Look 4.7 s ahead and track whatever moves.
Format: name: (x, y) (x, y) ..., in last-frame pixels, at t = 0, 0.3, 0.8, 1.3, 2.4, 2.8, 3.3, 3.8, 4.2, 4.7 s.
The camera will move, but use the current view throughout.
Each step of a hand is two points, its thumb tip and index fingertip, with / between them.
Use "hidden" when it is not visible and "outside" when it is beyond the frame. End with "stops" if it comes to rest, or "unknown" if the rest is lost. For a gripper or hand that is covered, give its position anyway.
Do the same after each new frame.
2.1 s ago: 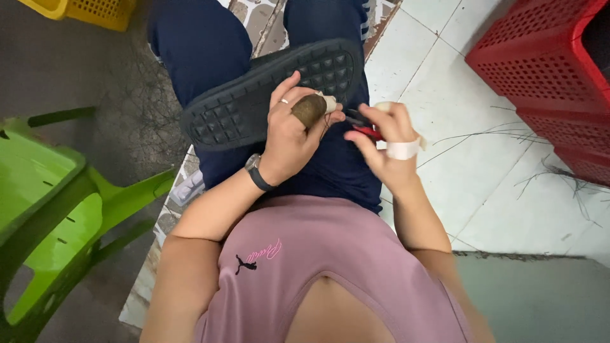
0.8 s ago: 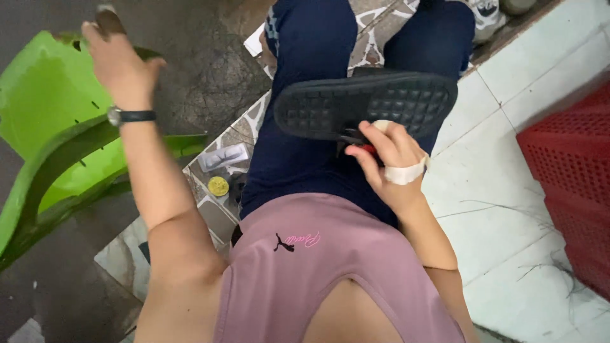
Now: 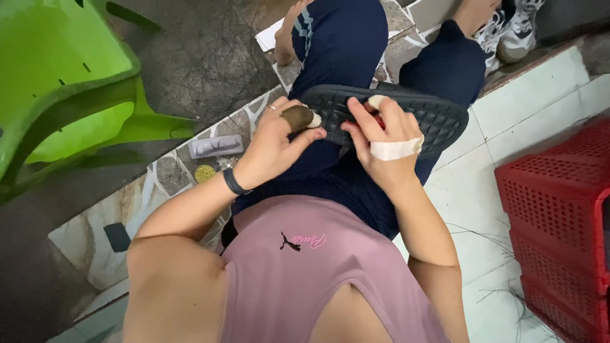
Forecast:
red-handled thread snips: (367, 118) (362, 115) (338, 110) (437, 136) (496, 196) (581, 236) outside (424, 198) (472, 199) (499, 214)
black slide sandal: hidden hidden hidden hidden hidden hidden hidden (378, 119) (384, 134) (388, 135)
left hand: (325, 131)/(315, 125) (318, 123)/(315, 120) (323, 130)/(321, 124) outside outside (248, 88)/(243, 79) (270, 66)/(259, 43) (384, 180)/(398, 183) (422, 181)/(438, 150) (454, 167)/(447, 162)
right hand: (346, 121)/(351, 102) (345, 119)/(350, 99) (336, 110)/(337, 98) (423, 133)/(446, 116) (487, 191)/(506, 186) outside outside (448, 185)/(461, 165) (441, 179)/(488, 161) (463, 205)/(481, 181)

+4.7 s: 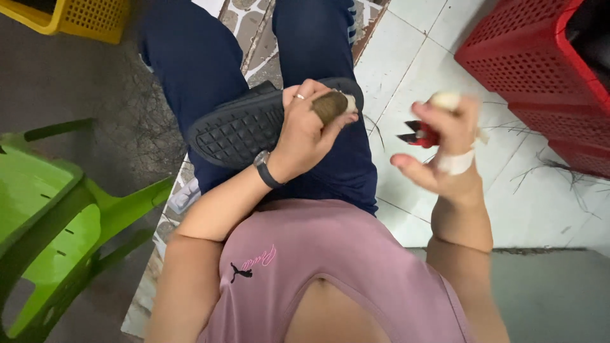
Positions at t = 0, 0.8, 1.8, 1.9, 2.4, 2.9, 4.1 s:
red-handled thread snips: (423, 135) (361, 128) (304, 141) (282, 146) (369, 91) (458, 94) (412, 105)
black slide sandal: (274, 123) (271, 124) (271, 130) (264, 130) (272, 127) (326, 94) (315, 93)
left hand: (356, 113)/(348, 112) (352, 110)/(347, 110) (191, 154)/(162, 110) (211, 175)/(177, 117) (203, 150)/(193, 126) (213, 142)/(209, 96) (220, 37)/(258, 23)
right hand: (385, 146)/(391, 111) (351, 128)/(359, 123) (300, 145)/(297, 125) (279, 152)/(271, 130) (348, 90)/(355, 68) (470, 100)/(483, 76) (434, 93)/(427, 86)

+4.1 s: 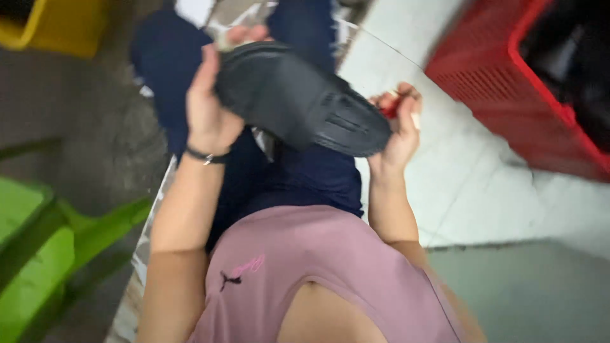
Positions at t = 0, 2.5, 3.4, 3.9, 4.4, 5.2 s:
black slide sandal: hidden hidden hidden hidden outside (504, 129)
right hand: (408, 97)/(401, 92) (457, 79)/(456, 75) outside outside outside outside

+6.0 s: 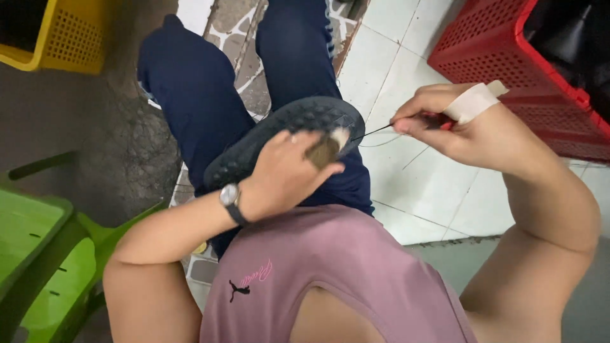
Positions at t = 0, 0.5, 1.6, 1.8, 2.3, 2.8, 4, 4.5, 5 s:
red-handled thread snips: (443, 123) (427, 158) (355, 145) (371, 135) (356, 168) (334, 159) hidden (236, 148) (420, 117)
black slide sandal: (281, 143) (277, 149) (271, 150) (274, 172) (280, 177) (277, 180) (290, 167) (272, 159) (272, 155)
left hand: (343, 169)/(342, 136) (351, 122)/(326, 133) (347, 125)/(339, 142) (305, 120)/(314, 124) (256, 190)/(238, 189) (285, 152)/(274, 158) (59, 213)/(140, 194) (1, 183)/outside (63, 147)/(8, 156)
right hand: (396, 131)/(393, 129) (410, 156)/(404, 128) (349, 150)/(354, 142) (354, 142)/(357, 127) (348, 181)/(346, 160) (323, 168)/(318, 145) (220, 157)/(225, 155) (231, 157)/(216, 140) (414, 110)/(419, 95)

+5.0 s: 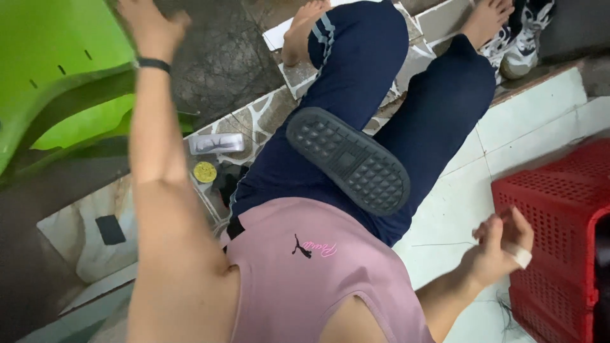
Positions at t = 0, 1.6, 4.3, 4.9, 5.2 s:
red-handled thread snips: (498, 227) (452, 206) (591, 255) (479, 203) (472, 203)
black slide sandal: hidden hidden (511, 133) (403, 132) (392, 129)
right hand: (497, 218)/(512, 211) (448, 203)/(459, 193) (604, 237)/(593, 222) (459, 187)/(501, 176) (452, 179)/(490, 167)

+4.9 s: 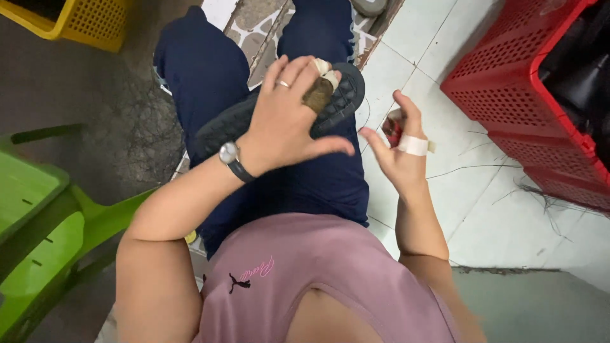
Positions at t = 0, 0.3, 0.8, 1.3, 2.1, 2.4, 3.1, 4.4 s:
red-handled thread snips: (393, 133) (382, 139) (343, 186) (388, 170) (363, 144) (359, 139) (334, 154) (270, 122)
black slide sandal: (278, 114) (277, 114) (277, 117) (276, 120) (278, 129) (279, 130) (279, 132) (265, 138)
left hand: (354, 150)/(335, 78) (336, 145)/(329, 95) (331, 147)/(316, 137) (311, 141)/(305, 153) (345, 179)/(332, 189) (343, 196)/(338, 197) (131, 152)/(111, 171) (50, 131)/(26, 138)
right hand: (367, 129)/(395, 96) (354, 127)/(375, 96) (325, 166)/(319, 160) (366, 155)/(382, 139) (346, 143)/(360, 127) (346, 140)/(357, 129) (320, 161)/(329, 138) (254, 123)/(252, 103)

